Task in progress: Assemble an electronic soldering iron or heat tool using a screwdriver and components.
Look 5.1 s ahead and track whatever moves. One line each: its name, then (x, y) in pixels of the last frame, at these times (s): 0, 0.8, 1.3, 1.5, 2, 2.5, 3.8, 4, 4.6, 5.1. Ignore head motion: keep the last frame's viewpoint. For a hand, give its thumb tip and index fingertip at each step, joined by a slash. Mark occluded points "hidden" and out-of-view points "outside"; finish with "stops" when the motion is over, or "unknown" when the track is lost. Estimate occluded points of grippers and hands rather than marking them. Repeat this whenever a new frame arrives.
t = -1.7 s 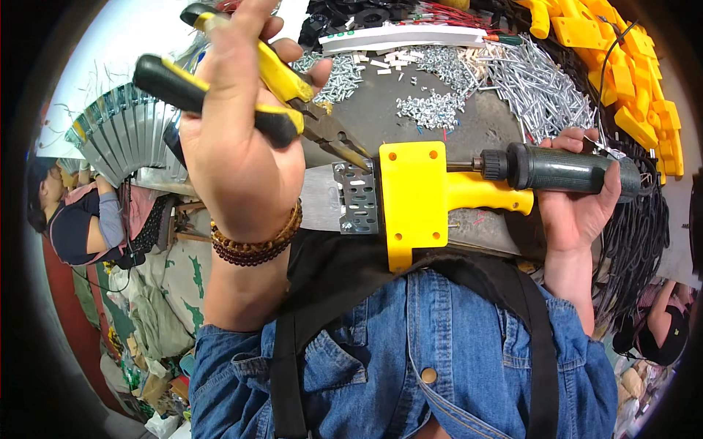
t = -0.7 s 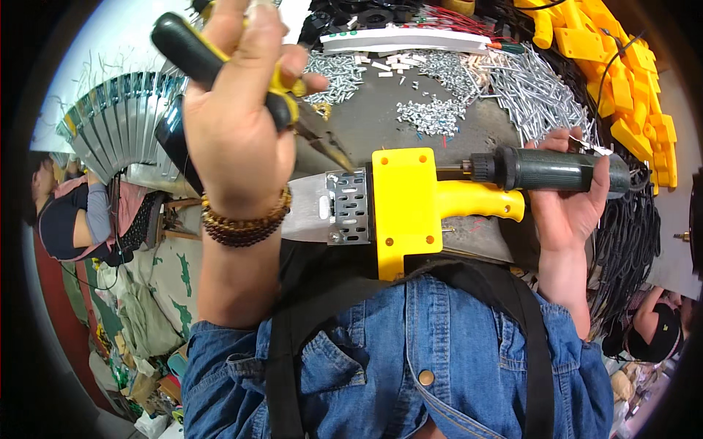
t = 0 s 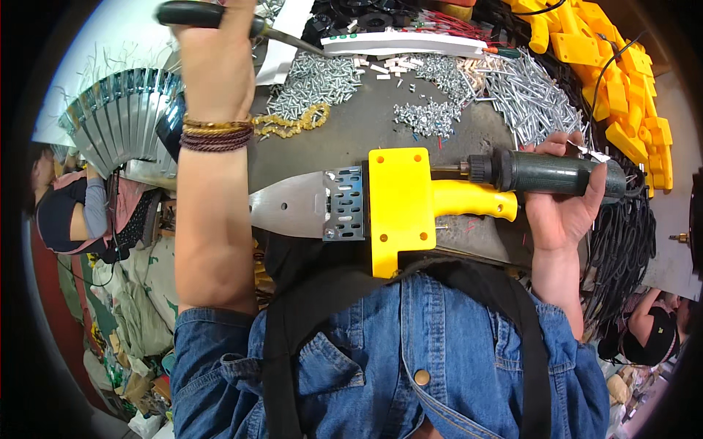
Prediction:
yellow and black long-nose pliers: (259, 29) (282, 52) (277, 57) stops
yellow heat tool with metal plate and cord: (400, 201) (400, 201) (422, 229) (439, 268) (438, 270) (414, 189) (414, 189) (414, 189) (410, 190) (414, 199)
dark green electric screwdriver: (547, 175) (544, 181) (573, 231) (586, 253) (578, 267) (584, 222) (570, 224) (567, 223) (557, 228) (551, 250)
left hand: outside (268, 56)/(271, 55) (341, 252)/(356, 211) (354, 281)/(376, 268) (352, 286)/(375, 280) (366, 138)/(367, 115) (434, 85)/(439, 86) (430, 84)/(440, 84) (343, 203)/(346, 198) (352, 223)/(354, 216)
right hand: (608, 174)/(580, 138) (604, 182)/(578, 146) (639, 258)/(634, 193) (644, 280)/(650, 224) (640, 285)/(646, 234) (639, 244)/(630, 201) (626, 244)/(614, 193) (625, 243)/(613, 193) (617, 249)/(605, 198) (605, 279)/(595, 224)

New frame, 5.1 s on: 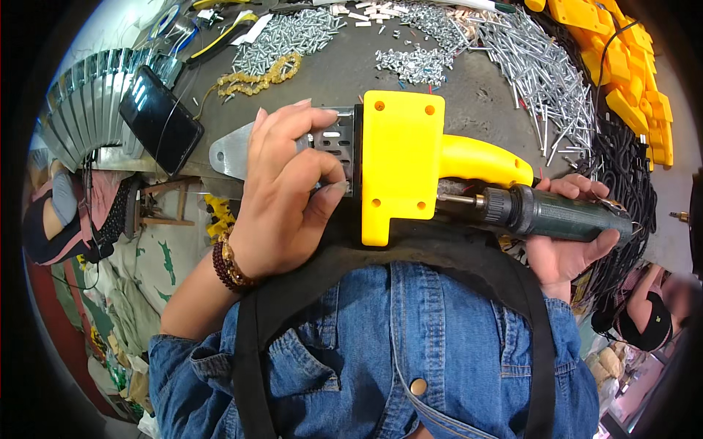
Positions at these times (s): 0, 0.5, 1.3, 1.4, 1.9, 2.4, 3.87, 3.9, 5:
yellow heat tool with metal plate and cord: (401, 157) (403, 156) (405, 154) (405, 154) (404, 153) (404, 151) (393, 144) (397, 143) (315, 90)
dark green electric screwdriver: (558, 216) (558, 215) (557, 215) (556, 214) (555, 215) (554, 216) (647, 140) stops
left hand: (328, 188)/(329, 179) (334, 194)/(327, 184) (332, 196)/(330, 181) (331, 196)/(330, 181) (334, 193)/(330, 181) (334, 192)/(330, 183) (312, 191)/(296, 122) (313, 188)/(297, 119) (249, 142)/(248, 111)
right hand: (618, 252)/(607, 191) (615, 251)/(605, 193) (613, 250)/(603, 191) (612, 250)/(602, 193) (608, 252)/(600, 201) (605, 254)/(599, 205) (598, 160)/(601, 147) (595, 159)/(597, 148) outside

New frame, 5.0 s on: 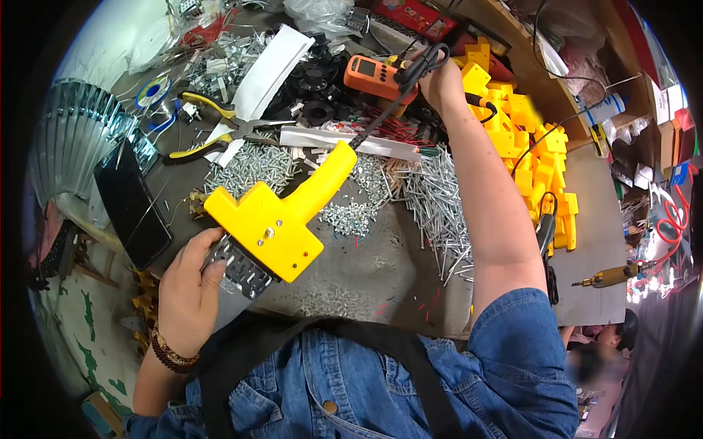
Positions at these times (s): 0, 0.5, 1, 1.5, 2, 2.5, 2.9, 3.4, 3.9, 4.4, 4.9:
yellow heat tool with metal plate and cord: (271, 230) (260, 222) (259, 216) (244, 216) (244, 216) (255, 210) (255, 212) (252, 216) stops
round black dial knob: hidden hidden hidden (307, 286) (290, 239) (244, 210) (253, 205) (246, 212) (243, 217) stops
left hand: (216, 264)/(216, 235) (253, 300)/(210, 225) (253, 300)/(207, 228) (290, 305)/(291, 271) (255, 296)/(236, 265) (254, 290)/(219, 245) stops
right hand: (409, 61)/(411, 55) (398, 68)/(409, 60) (345, 111)/(344, 103) (339, 306)/(318, 298) (297, 260)/(286, 214) (241, 224)/(252, 194) (248, 223)/(259, 188) (250, 229)/(255, 195) (262, 226)/(242, 207) (262, 227)/(250, 221) (246, 223)/(256, 197)

